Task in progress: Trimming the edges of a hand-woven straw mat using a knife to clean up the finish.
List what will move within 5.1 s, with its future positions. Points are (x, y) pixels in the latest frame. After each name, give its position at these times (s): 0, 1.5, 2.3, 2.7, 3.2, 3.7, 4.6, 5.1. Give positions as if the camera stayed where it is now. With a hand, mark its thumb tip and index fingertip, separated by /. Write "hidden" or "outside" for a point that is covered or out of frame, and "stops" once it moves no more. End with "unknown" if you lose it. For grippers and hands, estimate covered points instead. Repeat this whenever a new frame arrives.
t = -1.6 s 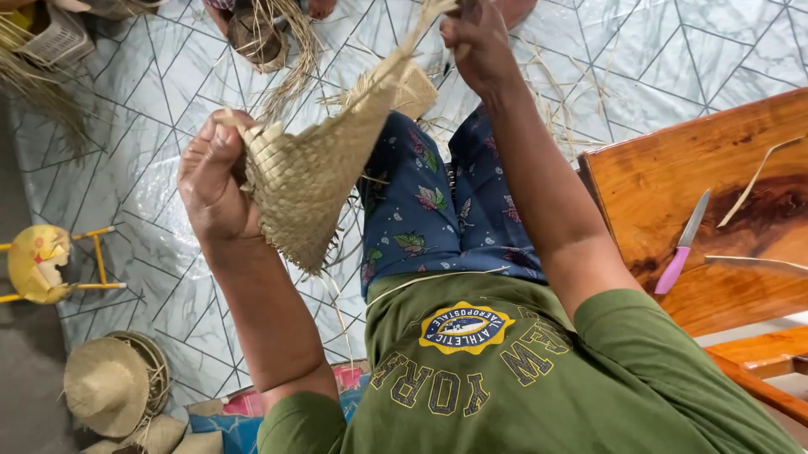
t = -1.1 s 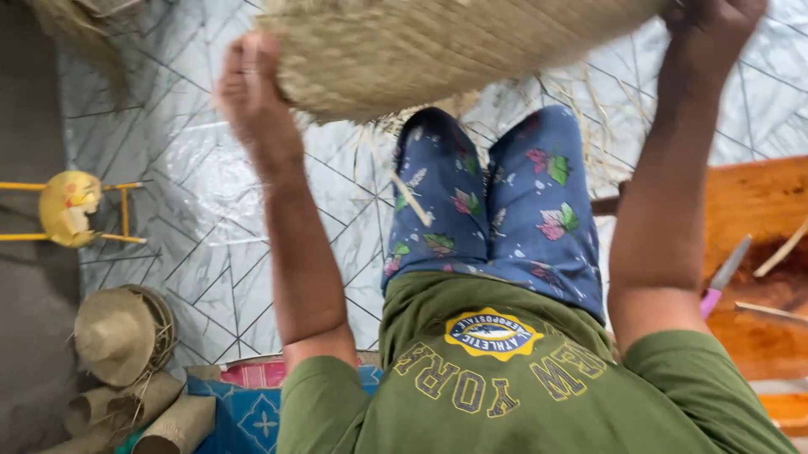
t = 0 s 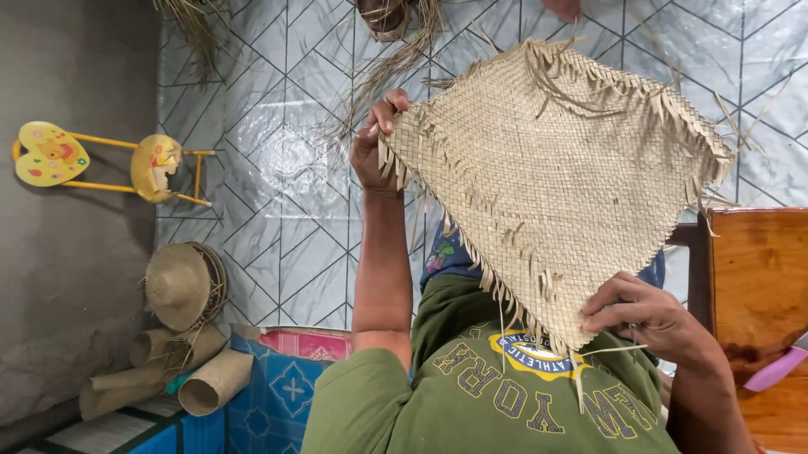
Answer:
woven straw mat: (562, 183) (579, 181) (746, 176) (747, 168) (737, 158) (679, 143) (638, 124) (622, 130)
ballpoint pen with blue end: hidden hidden outside (749, 237) (735, 242) (681, 246) (632, 170) (714, 161)
left hand: (379, 128)/(385, 133) (435, 178)/(465, 169) (646, 216)/(669, 192) (671, 210)/(672, 196) (650, 199)/(640, 196) (625, 190)/(618, 188) (591, 187)/(587, 182) (582, 173)/(576, 173)
right hand: (604, 337)/(589, 331) (692, 319)/(663, 305) outside (719, 201)/(728, 205) (706, 201)/(698, 197) (659, 203)/(679, 200) (631, 168)/(622, 152) (620, 159)/(603, 167)

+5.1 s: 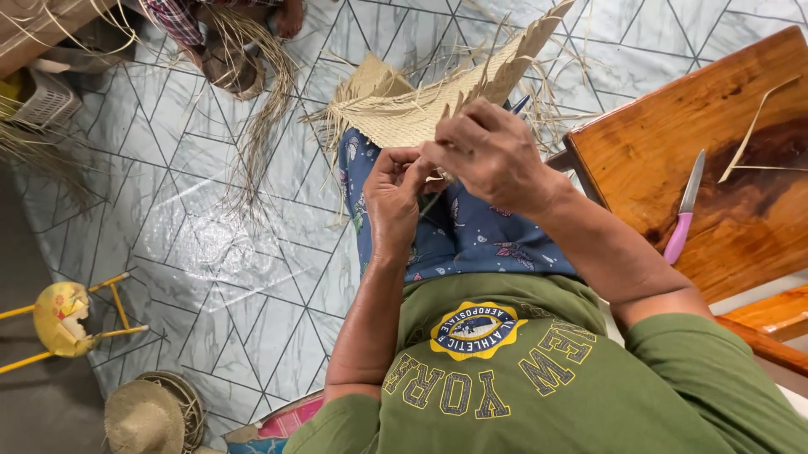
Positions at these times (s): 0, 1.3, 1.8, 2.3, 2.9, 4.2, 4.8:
woven straw mat: (436, 107) (483, 113) (451, 126) (437, 160) (436, 182) (433, 181) (413, 180)
ballpoint pen with blue end: (515, 108) hidden hidden hidden (650, 140) (638, 216) (577, 210)
left hand: (427, 157)/(424, 158) (399, 190)/(395, 186) (392, 262)/(398, 256) (348, 251)/(349, 256) (338, 218)/(326, 213) (466, 193)/(458, 187) (522, 181)/(512, 184)
right hand: (441, 138)/(432, 150) (702, 392)/(761, 376) (549, 118)/(555, 99) (568, 162)/(569, 122) (574, 159)/(582, 164) (577, 164)/(588, 171) (552, 176)/(562, 183)

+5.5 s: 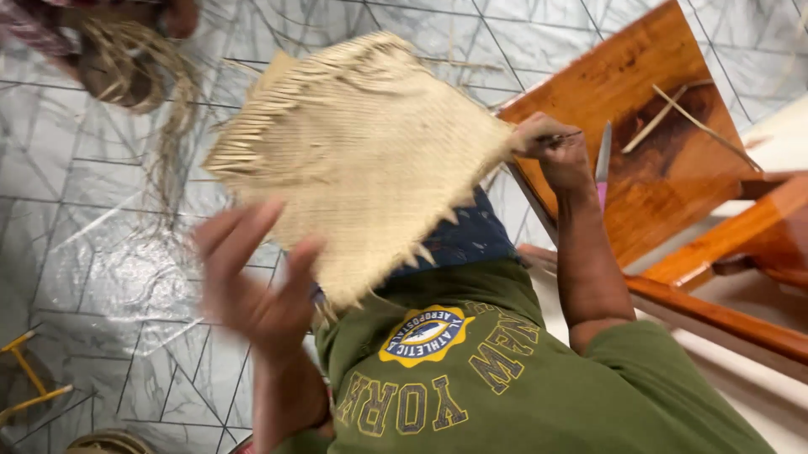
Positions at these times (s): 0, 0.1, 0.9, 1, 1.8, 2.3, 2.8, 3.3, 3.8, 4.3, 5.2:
woven straw mat: (360, 164) (381, 186) (381, 176) (384, 176) (399, 174) (389, 160) (388, 174) (336, 198) (329, 187) (325, 175) (318, 180)
pink-handled knife: (602, 174) (602, 174) (602, 174) (602, 174) (597, 174) (596, 168) (670, 118) (454, 102) (421, 95) (475, 150) (462, 177)
ballpoint pen with blue end: (555, 137) hidden hidden hidden (625, 178) (631, 170) stops
left hand: (318, 234)/(273, 206) (235, 282)/(209, 269) (299, 241)/(288, 231) (300, 240)/(289, 231) (309, 226)/(301, 218) (343, 240)/(338, 238) (372, 275)/(371, 277) (293, 286)/(278, 290) (431, 176)/(421, 169) (438, 179)/(429, 189) (421, 172)/(415, 174)
right hand: (529, 150)/(516, 132) (553, 165)/(512, 166) (696, 144)/(688, 145) (685, 147)/(681, 143) (621, 166)/(633, 159) (615, 156)/(631, 149) (704, 94)/(715, 83) (463, 128)/(455, 111) (427, 126)/(420, 105) (473, 190)/(465, 188) (462, 204)/(455, 174)

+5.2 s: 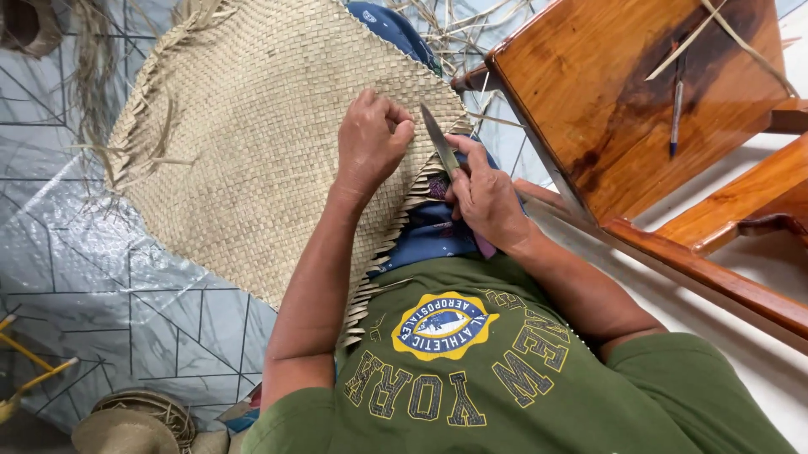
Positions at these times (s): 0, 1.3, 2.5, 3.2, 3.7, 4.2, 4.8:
woven straw mat: (284, 151) (306, 143) (301, 142) (288, 145) stops
left hand: (408, 128)/(402, 131) (396, 143)/(398, 133) (412, 129)/(406, 135) (407, 127)/(403, 133) (410, 142)/(401, 117) (408, 131)/(398, 128) (404, 133)/(400, 135)
right hand: (459, 173)/(449, 135) (456, 175)/(449, 134) (458, 187)/(451, 145) (455, 186)/(445, 146) (460, 178)/(446, 142) (457, 178)/(442, 140) (450, 177)/(434, 141)

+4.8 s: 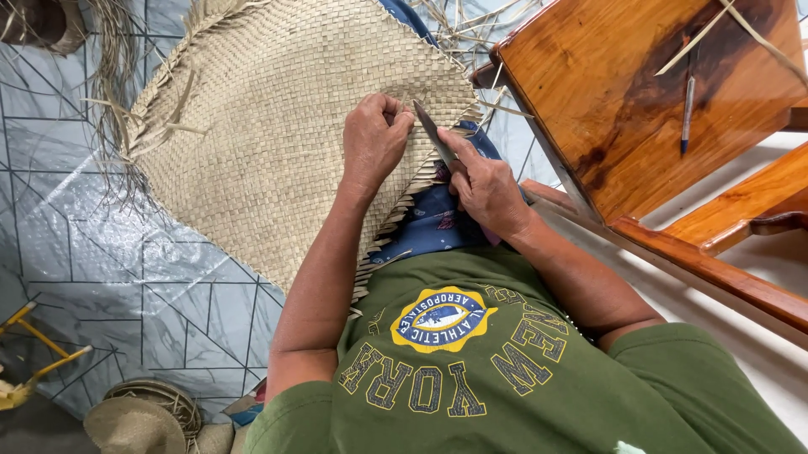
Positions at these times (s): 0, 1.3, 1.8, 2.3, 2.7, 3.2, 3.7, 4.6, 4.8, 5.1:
woven straw mat: (297, 136) (290, 136) (292, 136) (305, 131) (305, 121) (310, 121) (314, 119) (308, 125) (311, 118) (315, 119)
left hand: (408, 119)/(404, 122) (407, 122)/(398, 125) (417, 133)/(411, 143) (416, 110)/(407, 116) (411, 101)/(408, 107) (411, 101)/(409, 107) (420, 101)/(412, 106) (406, 101)/(399, 85) (405, 94)/(404, 93) (409, 101)/(399, 101)
right hand: (454, 163)/(437, 126) (449, 168)/(432, 131) (448, 168)/(431, 136) (463, 151)/(449, 114) (453, 164)/(447, 119) (450, 163)/(446, 119) (444, 155)/(432, 113) stops

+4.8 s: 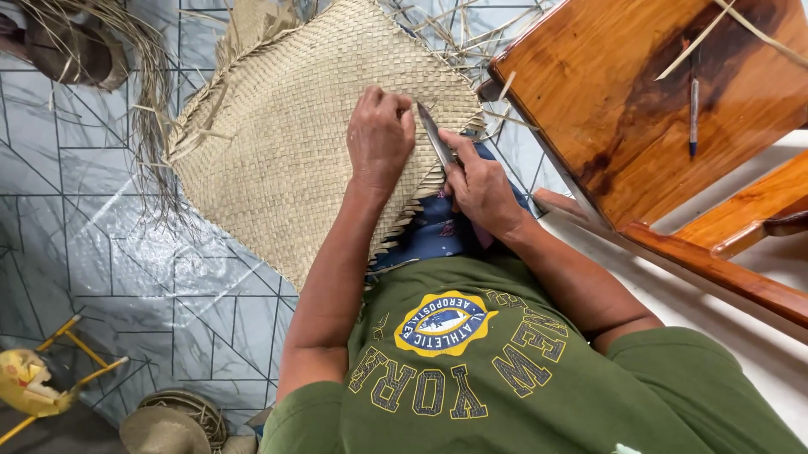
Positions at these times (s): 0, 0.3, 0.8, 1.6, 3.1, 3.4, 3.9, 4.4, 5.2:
pink-handled knife: (448, 161) (447, 161) (444, 163) (459, 152) (447, 150) (454, 160) (513, 123) (502, 99) (501, 115)
left hand: (406, 113)/(405, 111) (410, 119)/(401, 119) (407, 121)/(403, 121) (379, 130)/(374, 105) (411, 115)/(403, 115) (402, 95)/(398, 91) (455, 183)/(449, 147) (455, 190)/(455, 164) (414, 92)/(393, 65)
right hand: (452, 167)/(439, 129) (449, 167)/(435, 132) (447, 169)/(433, 128) (461, 153)/(452, 118) (444, 159)/(431, 124) (452, 163)/(440, 130) (509, 130)/(508, 100) (481, 123)/(495, 95) (480, 134)/(493, 105)

